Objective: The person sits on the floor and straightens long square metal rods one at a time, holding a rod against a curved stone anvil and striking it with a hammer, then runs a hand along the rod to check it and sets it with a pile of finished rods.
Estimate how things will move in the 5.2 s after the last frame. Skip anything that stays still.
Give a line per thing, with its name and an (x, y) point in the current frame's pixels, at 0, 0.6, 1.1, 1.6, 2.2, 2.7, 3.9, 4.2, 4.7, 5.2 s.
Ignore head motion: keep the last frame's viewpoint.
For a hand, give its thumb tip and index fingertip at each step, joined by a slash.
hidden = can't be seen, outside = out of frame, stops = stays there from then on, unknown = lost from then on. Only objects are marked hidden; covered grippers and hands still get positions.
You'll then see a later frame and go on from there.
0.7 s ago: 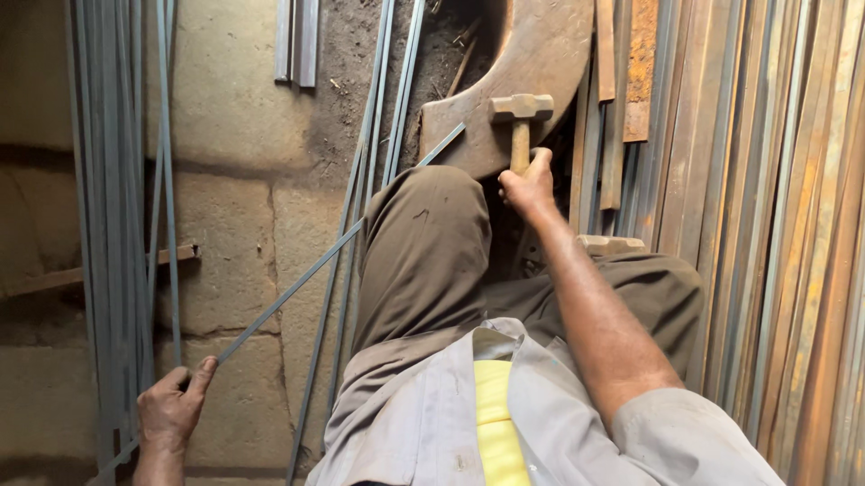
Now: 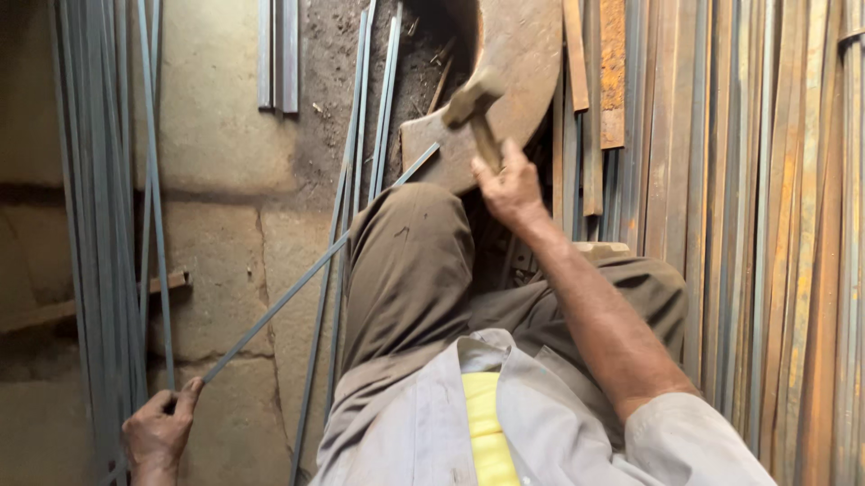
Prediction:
long grey square metal rod: (268, 315) (265, 319) (274, 309) (431, 125) (495, 60) (643, 78) (517, 86) (441, 107) (443, 118) (443, 124)
hammer with wooden handle: (480, 126) (513, 102) (491, 137) (515, 158) (515, 158) (515, 158) (515, 158) (515, 158) (505, 129) (553, 32)
left hand: (200, 378)/(185, 407) (201, 382)/(182, 405) (212, 372)/(191, 393) (324, 288)/(316, 290) (449, 151)/(445, 148) (614, 100)/(628, 101) (490, 132)/(496, 139) (336, 226)/(334, 243) (328, 256)/(329, 266) (326, 263)/(331, 269)
right hand: (476, 158)/(490, 147) (497, 135)/(503, 129) (474, 167)/(490, 164) (498, 220)/(514, 198) (489, 284)/(484, 271) (666, 217)/(619, 240) (490, 256)/(477, 255) (488, 204)/(501, 186) (500, 134)/(491, 153) (522, 92)/(529, 92)

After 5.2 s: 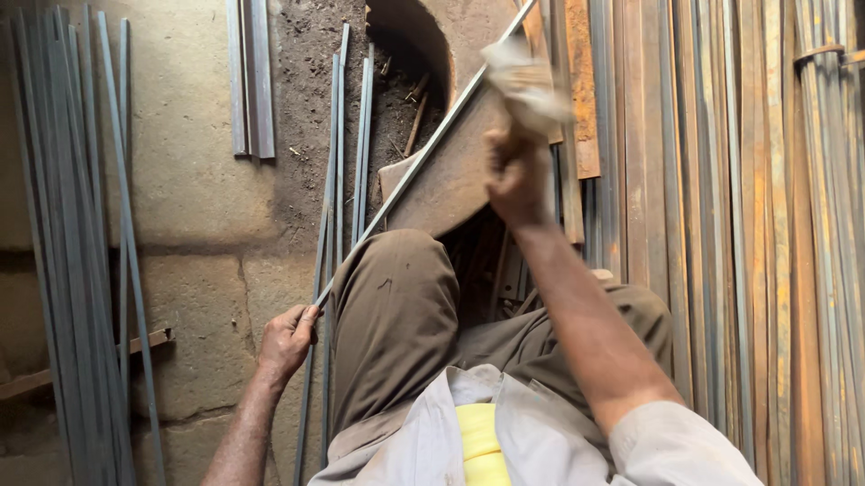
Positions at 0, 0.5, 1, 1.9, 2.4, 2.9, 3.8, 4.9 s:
long grey square metal rod: (422, 158) (409, 162) (441, 101) (706, 165) (735, 174) (731, 177) (429, 141) (423, 145)
hammer with wooden handle: (522, 108) (481, 195) (493, 214) (493, 214) (493, 214) (493, 214) (478, 183) (474, 187)
left hand: (312, 307)/(318, 311) (284, 341)/(284, 341) (322, 259)/(319, 253) (665, 176)/(695, 177) (676, 185)/(700, 200) (679, 174)/(702, 196) (326, 261)/(325, 263) (326, 273)/(325, 282)
right hand: (497, 135)/(504, 134) (467, 216)/(470, 228) (474, 259)/(490, 234) (785, 358)/(675, 309) (792, 320)/(735, 359) (788, 316)/(729, 349) (473, 192)/(468, 204) (469, 213)/(471, 222)

